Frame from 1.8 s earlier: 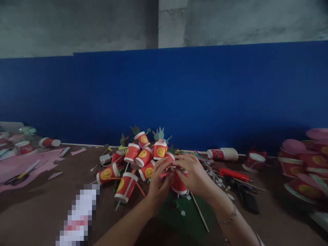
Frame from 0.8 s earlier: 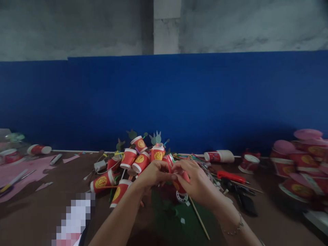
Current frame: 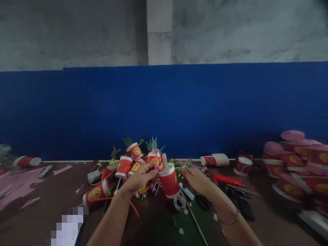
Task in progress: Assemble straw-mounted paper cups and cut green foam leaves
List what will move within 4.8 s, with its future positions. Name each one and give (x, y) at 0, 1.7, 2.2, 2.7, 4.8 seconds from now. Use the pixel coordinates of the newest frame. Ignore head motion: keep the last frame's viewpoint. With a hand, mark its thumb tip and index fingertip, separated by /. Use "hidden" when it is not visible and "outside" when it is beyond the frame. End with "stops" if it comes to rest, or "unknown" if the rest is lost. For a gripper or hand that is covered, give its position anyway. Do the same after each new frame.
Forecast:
red paper cup with straws: (170, 182) (175, 220) (175, 228) (178, 225) (174, 193)
left hand: (161, 170)/(161, 173) (162, 192)/(169, 192) (163, 205)/(171, 205) (168, 202)/(171, 201) (169, 166)/(168, 165)
right hand: (180, 167)/(182, 181) (190, 203)/(181, 208) unknown

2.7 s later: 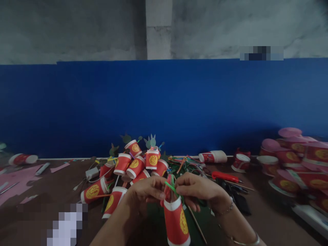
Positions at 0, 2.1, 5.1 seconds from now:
red paper cup with straws: (176, 221) (172, 190) (163, 185)
left hand: (166, 198)/(170, 198) (168, 163)/(166, 162) (150, 155)/(150, 152)

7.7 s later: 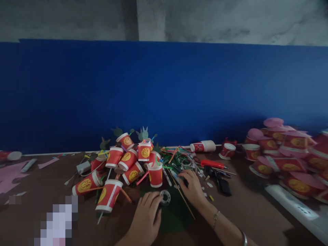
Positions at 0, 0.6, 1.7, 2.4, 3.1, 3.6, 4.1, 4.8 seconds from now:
white marker pen: (168, 180) (168, 180) (178, 186) (168, 181) (171, 177) (173, 185) (159, 189) (173, 186)
left hand: (157, 211)/(165, 198) (165, 210)/(168, 193) (165, 209)/(165, 186) (161, 205)/(162, 184) (160, 204)/(166, 193) (172, 235)/(177, 207) (178, 233)/(176, 211) (179, 235)/(176, 211)
right hand: (182, 179)/(178, 177) (173, 175)/(171, 176) (187, 187)/(182, 188) (169, 181)/(169, 187) (173, 178)/(172, 169) (176, 181)/(172, 169) (163, 185)/(162, 180) (169, 178)/(169, 181)

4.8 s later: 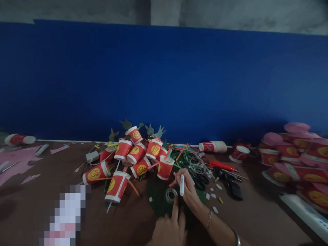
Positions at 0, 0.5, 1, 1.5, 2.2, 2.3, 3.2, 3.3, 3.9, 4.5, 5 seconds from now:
white marker pen: (182, 184) (178, 189) (179, 187) (182, 184) (187, 186) (186, 186) (175, 176) (172, 176) (162, 177) stops
left hand: (185, 232)/(182, 208) (185, 232)/(183, 211) (184, 232)/(182, 211) (180, 229)/(182, 207) (181, 214)/(177, 197) (182, 214)/(177, 197) (186, 213)/(180, 199) (186, 213)/(179, 199) (187, 216)/(181, 201) stops
right hand: (178, 176)/(178, 178) (173, 179)/(172, 181) (174, 178)/(173, 179) (177, 174)/(177, 178) (178, 173)/(180, 179) (178, 174)/(179, 179) (164, 177)/(171, 183) (163, 177)/(170, 185) (159, 182)/(164, 185) stops

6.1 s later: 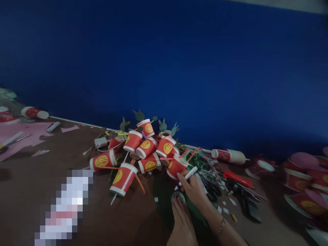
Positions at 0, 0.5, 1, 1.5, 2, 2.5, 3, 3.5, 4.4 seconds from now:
white marker pen: (187, 178) (181, 178) (179, 176) (181, 177) (191, 180) (198, 194) (202, 203) (194, 209) (188, 198)
left hand: (187, 213)/(186, 193) (189, 222)/(183, 203) (191, 224)/(181, 205) (185, 220)/(184, 199) (190, 223)/(184, 205) (188, 221)/(183, 204) (186, 220)/(184, 204) (182, 215)/(182, 201) (180, 207)/(177, 201)
right hand: (179, 174)/(182, 183) (172, 177)/(177, 186) (170, 176)/(175, 186) (174, 175)/(177, 185) (181, 179)/(185, 188) (188, 188)/(190, 197) (190, 195)/(192, 203) (191, 214)/(180, 195) (184, 209)/(181, 188)

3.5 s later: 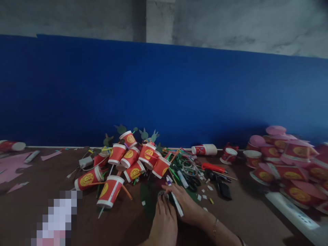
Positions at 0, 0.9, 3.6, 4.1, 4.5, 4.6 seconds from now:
white marker pen: (176, 202) (172, 194) (181, 227) (187, 212) (189, 199) (189, 196)
left hand: (170, 212)/(168, 199) (167, 204)/(164, 200) (169, 203)/(165, 199) stops
right hand: (175, 207)/(163, 192) (170, 205)/(165, 187) (167, 219)/(172, 230) (171, 209)/(181, 223) (175, 201)/(184, 211) (175, 199)/(184, 209)

